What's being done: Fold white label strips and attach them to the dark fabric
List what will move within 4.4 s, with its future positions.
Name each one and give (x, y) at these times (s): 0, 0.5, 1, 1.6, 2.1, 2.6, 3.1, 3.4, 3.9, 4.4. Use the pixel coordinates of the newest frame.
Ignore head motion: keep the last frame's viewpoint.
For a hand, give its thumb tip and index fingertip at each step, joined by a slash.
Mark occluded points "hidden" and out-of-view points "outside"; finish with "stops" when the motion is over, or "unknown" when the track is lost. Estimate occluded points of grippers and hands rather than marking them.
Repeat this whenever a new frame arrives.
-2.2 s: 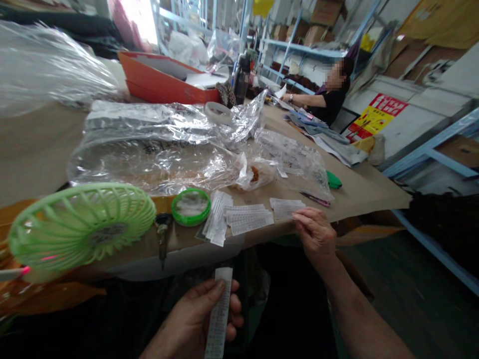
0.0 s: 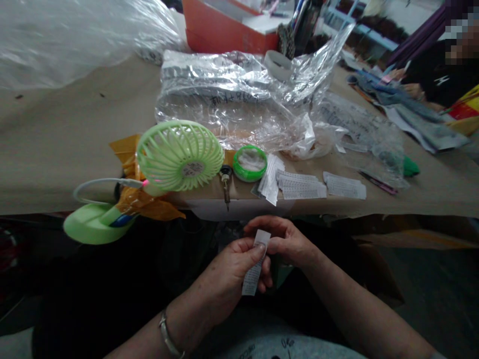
white printed label strip: (256, 263) (242, 261) (229, 231) (228, 218) (228, 213) hidden hidden hidden hidden hidden
white printed label strip: hidden hidden hidden hidden hidden hidden (272, 189) (276, 196) (271, 237) (276, 246)
white printed label strip: hidden hidden hidden hidden hidden hidden hidden hidden (303, 190) (293, 218)
left hand: (270, 242)/(272, 263) (256, 240)/(258, 255) (236, 237)/(244, 238) (224, 221)/(231, 225) (222, 215)/(230, 223) (226, 232)/(231, 227) (248, 238)/(254, 240) (271, 217)/(276, 226) (282, 219)/(283, 223) (289, 223)/(291, 229)
right hand: (265, 248)/(251, 228) (254, 236)/(251, 224) (236, 228)/(238, 234) (234, 216)/(234, 223) (233, 212)/(234, 218) (268, 226)/(265, 226) (279, 205)/(271, 204) (281, 210)/(277, 213) (296, 220)/(295, 204) (303, 218)/(295, 219)

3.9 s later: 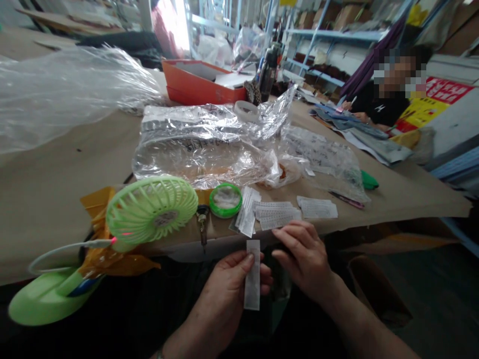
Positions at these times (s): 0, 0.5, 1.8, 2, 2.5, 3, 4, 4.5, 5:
white printed label strip: (252, 275) (257, 285) (255, 292) (256, 295) (246, 288) (245, 305) (248, 318) (237, 316) (227, 314)
white printed label strip: (277, 221) (269, 252) hidden hidden hidden hidden hidden hidden hidden
white printed label strip: (317, 207) (317, 207) (319, 209) (267, 269) (239, 307) hidden hidden hidden hidden
left hand: (261, 254)/(263, 258) (268, 257)/(271, 263) (265, 269)/(263, 272) (266, 268)/(268, 271) (252, 270)/(254, 271) (254, 275)/(261, 285) (256, 289)/(262, 299) unknown
right hand: (274, 254)/(271, 237) (281, 249)/(273, 252) (325, 223)/(318, 218) (277, 269)/(269, 273) (247, 299)/(241, 307) (264, 286)/(258, 259) (253, 312)/(239, 287) unknown

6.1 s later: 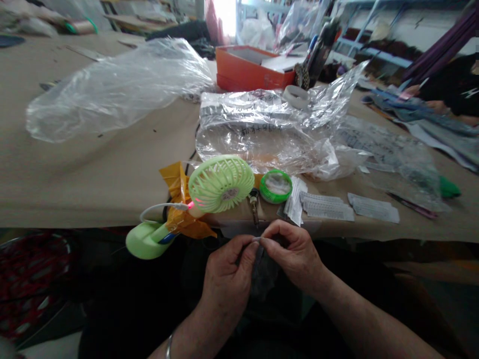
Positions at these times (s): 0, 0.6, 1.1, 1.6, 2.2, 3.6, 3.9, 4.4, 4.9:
white printed label strip: hidden hidden hidden hidden (296, 204) (299, 268) (302, 259) (306, 270) (300, 274)
white printed label strip: hidden hidden hidden hidden hidden (329, 231) (308, 280) (311, 285) hidden
left hand: (255, 246)/(261, 246) (252, 240)/(259, 242) (257, 243)/(264, 249) (255, 253)/(255, 241) (271, 268)/(275, 267) (312, 248)/(318, 255) (311, 252)/(321, 258) (314, 260)/(325, 260) (316, 254)/(317, 258)
right hand: (263, 242)/(264, 248) (263, 236)/(263, 242) (264, 244)/(265, 246) (284, 200)/(281, 183) (300, 232)/(295, 218) (340, 235)/(332, 236) (321, 278)/(312, 279) (322, 279)/(313, 281) (331, 262)/(323, 251)

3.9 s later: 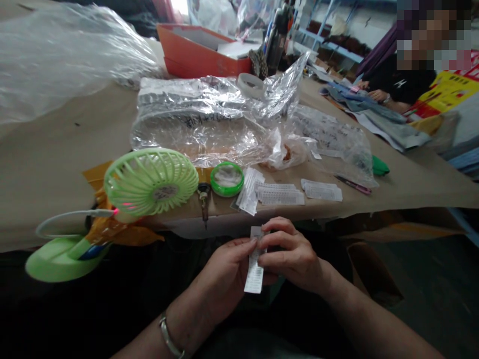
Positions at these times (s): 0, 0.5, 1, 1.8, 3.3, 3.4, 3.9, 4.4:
white printed label strip: (256, 249) (258, 259) (254, 264) (253, 265) (249, 279) (250, 280) (243, 274) (232, 271)
left hand: (262, 241)/(270, 245) (264, 248)/(273, 247) (266, 243)/(269, 245) (267, 247)/(269, 250) (258, 257)/(264, 271) (260, 259)/(265, 273) (253, 255)/(258, 271) (238, 250)/(244, 268)
right hand: (266, 264)/(261, 267) (268, 265)/(263, 268) (279, 247)/(271, 239) (329, 207)/(324, 202) (263, 266)/(244, 241) (263, 270)/(241, 251) (250, 257)/(239, 237) (239, 246)/(237, 238)

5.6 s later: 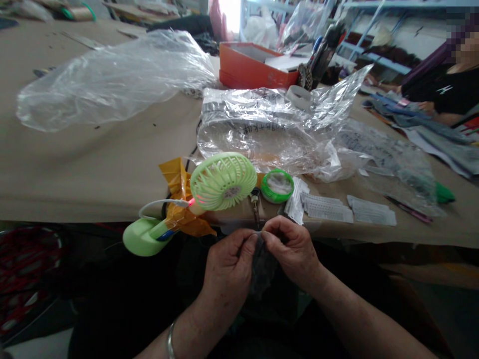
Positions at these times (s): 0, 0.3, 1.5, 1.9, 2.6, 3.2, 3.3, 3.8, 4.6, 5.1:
white printed label strip: hidden hidden (295, 202) (302, 210) (307, 256) (307, 268) (308, 269) (320, 271) (311, 277) (304, 272)
white printed label strip: hidden hidden hidden hidden hidden (326, 218) (332, 224) (315, 287) hidden hidden
white printed label strip: hidden hidden hidden hidden (381, 209) (381, 209) (381, 209) (381, 209) (380, 209) (302, 282)
left hand: (255, 239)/(263, 243) (253, 236)/(260, 242) (267, 260)/(270, 262) (291, 255)/(295, 260) (312, 239)/(317, 243) (313, 249)/(315, 255) (315, 248)/(320, 257) (326, 258)/(336, 259) (321, 261)/(319, 265) (313, 260)/(315, 258)
right hand: (264, 234)/(265, 240) (264, 232)/(264, 238) (300, 230)/(297, 216) (309, 226)/(303, 226) (325, 282)/(312, 279) (338, 225)/(327, 221) (344, 230)/(333, 228) (322, 286)/(316, 285) (381, 227)/(369, 217) (300, 275)/(294, 280)

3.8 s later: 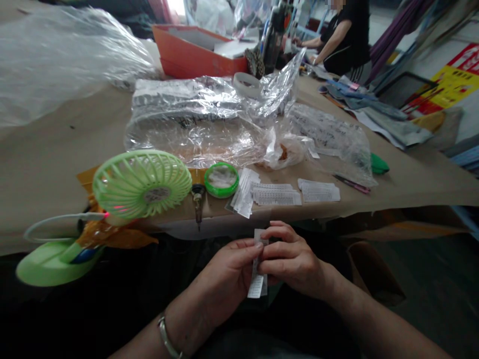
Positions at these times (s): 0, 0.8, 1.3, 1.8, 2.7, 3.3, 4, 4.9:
white printed label strip: (260, 259) (258, 266) (247, 264) (243, 267) (241, 296) (235, 292) (205, 280) (199, 235)
white printed label strip: (319, 191) (321, 189) (239, 274) (237, 282) hidden hidden hidden hidden
left hand: (268, 246)/(278, 245) (269, 248)/(270, 252) (257, 250)/(260, 247) (252, 250)/(259, 248) (257, 268)/(263, 287) (247, 266)/(253, 281) (221, 258)/(225, 283) (196, 241)/(203, 244)
right hand: (264, 273)/(261, 272) (325, 206)/(316, 198) (246, 267)/(240, 273) (249, 272)/(242, 278) (265, 284)/(237, 262) (245, 270)/(234, 245) (213, 251)/(219, 257) (205, 236)/(205, 241)

